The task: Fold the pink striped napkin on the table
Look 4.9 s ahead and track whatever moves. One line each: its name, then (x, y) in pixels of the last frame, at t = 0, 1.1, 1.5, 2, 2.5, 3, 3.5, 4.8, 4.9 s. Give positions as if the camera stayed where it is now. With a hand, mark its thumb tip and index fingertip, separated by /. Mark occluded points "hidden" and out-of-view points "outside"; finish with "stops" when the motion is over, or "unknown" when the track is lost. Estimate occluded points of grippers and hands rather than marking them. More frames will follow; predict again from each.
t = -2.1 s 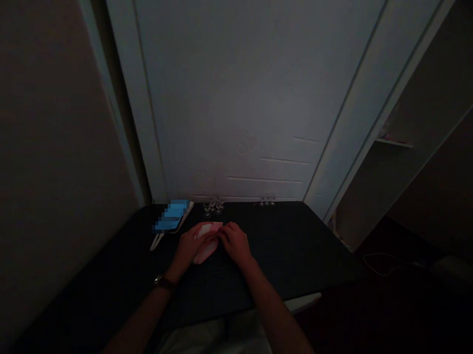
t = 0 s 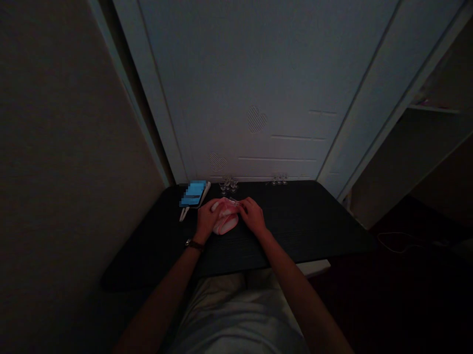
right hand: (240, 207)/(238, 206) (237, 209)/(236, 208) (236, 210)/(236, 209) (236, 210)/(236, 210) (237, 209)/(237, 209) (234, 212)/(231, 206) (232, 215)/(231, 214) (239, 208)/(237, 206) (239, 208)/(238, 206)

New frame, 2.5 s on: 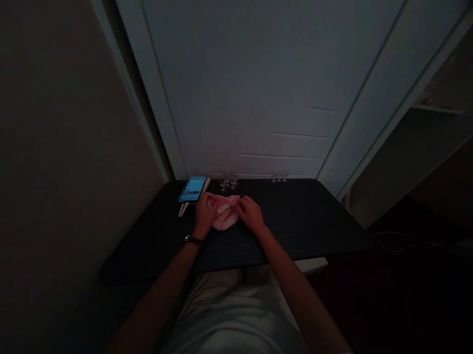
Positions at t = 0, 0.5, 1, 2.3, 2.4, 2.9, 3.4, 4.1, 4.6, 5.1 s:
left hand: (216, 202)/(216, 200) (217, 202)/(220, 197) (218, 201)/(220, 197) (227, 203)/(229, 199) (226, 202)/(229, 200) (220, 200)/(226, 200) (221, 201)/(227, 198) (230, 206)/(230, 197) (230, 205)/(227, 196) (229, 205)/(225, 195)

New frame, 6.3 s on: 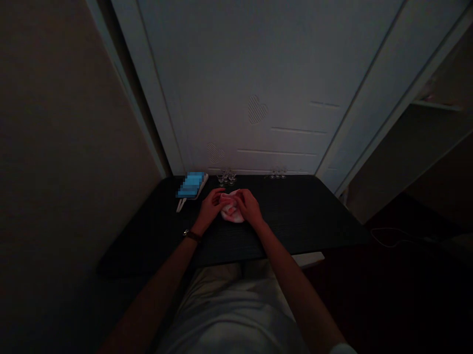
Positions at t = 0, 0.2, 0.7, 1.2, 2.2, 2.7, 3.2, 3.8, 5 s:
pink and white striped napkin: (231, 207) (233, 208) (236, 210) (235, 209) (233, 208) (235, 209) (234, 209) (226, 209) (224, 215)
left hand: (229, 202)/(225, 190) (231, 204)/(229, 192) (234, 208)/(238, 198) (233, 207)/(237, 202) (231, 204)/(232, 204) (231, 203)/(231, 201) (230, 205)/(230, 203) (221, 205)/(225, 190) (219, 201)/(222, 200)
right hand: (237, 197)/(236, 196) (235, 198)/(236, 198) (239, 199)/(240, 199) (234, 203)/(237, 200) (236, 201)/(239, 198) (236, 200)/(238, 196) (235, 201)/(237, 195) (239, 198)/(239, 190) (240, 209)/(242, 208)

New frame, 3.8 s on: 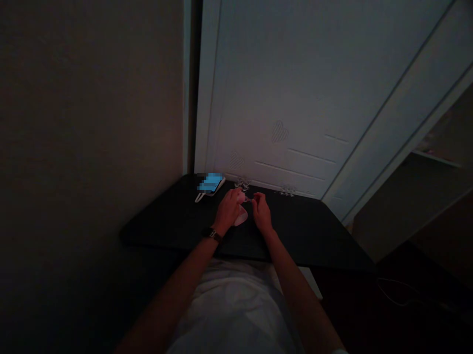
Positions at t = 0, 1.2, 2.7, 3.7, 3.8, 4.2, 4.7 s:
pink and white striped napkin: (240, 208) (239, 212) (241, 241) (247, 238) stops
small shiny clear glass: (249, 200) (250, 206) (258, 233) (265, 239) stops
left hand: (236, 204)/(243, 191) (238, 197)/(239, 198) (226, 223)/(228, 222) (247, 246)/(250, 246) (249, 246)/(250, 246) (249, 245)/(249, 247) (243, 237)/(244, 239)
right hand: (254, 201)/(254, 194) (255, 208)/(255, 209) (260, 239)/(260, 237) (269, 244)/(269, 243) stops

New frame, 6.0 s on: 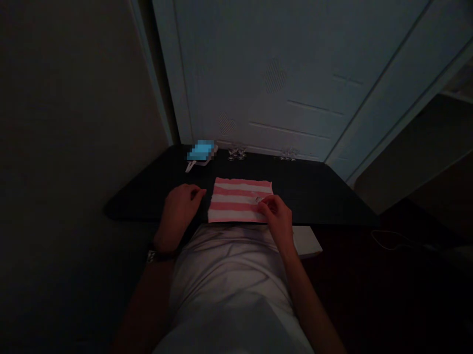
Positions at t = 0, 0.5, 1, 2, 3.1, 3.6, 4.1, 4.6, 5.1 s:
pink and white striped napkin: (241, 201) (244, 200) (247, 198) (248, 195) stops
small shiny clear glass: (259, 200) (248, 200) (254, 198) (264, 195) (249, 200) hidden hidden hidden (248, 197)
left hand: (206, 192)/(204, 196) (218, 199)/(223, 191) (243, 223)/(244, 205) (238, 203)/(240, 201) (242, 216)/(246, 213) (242, 205)/(246, 206) (243, 200)/(246, 202) (245, 202)/(249, 200) (238, 205)/(245, 200)
right hand: (263, 203)/(263, 204) (253, 207)/(252, 204) (266, 192)/(259, 193) (261, 197)/(263, 197) (253, 202)/(250, 199) (253, 203)/(250, 201) (252, 204)/(252, 204) (255, 200)/(255, 204) (255, 198)/(252, 201)

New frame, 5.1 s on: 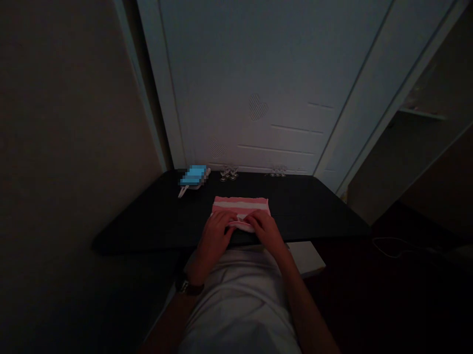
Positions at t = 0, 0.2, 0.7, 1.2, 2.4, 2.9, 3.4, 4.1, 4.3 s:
left hand: (233, 227)/(239, 221) (229, 227)/(236, 226) (233, 224)/(235, 214) (232, 226)/(236, 214) (231, 224)/(233, 212) (232, 224)/(233, 213) (232, 224)/(231, 209) (234, 224)/(230, 206) (233, 225)/(229, 206)
right hand: (249, 218)/(246, 222) (244, 225)/(245, 223) (252, 221)/(251, 216) (257, 214)/(253, 210) (241, 205)/(237, 208) (242, 201)/(237, 205) (243, 195)/(239, 198) (238, 208)/(233, 212) (255, 202)/(250, 205)

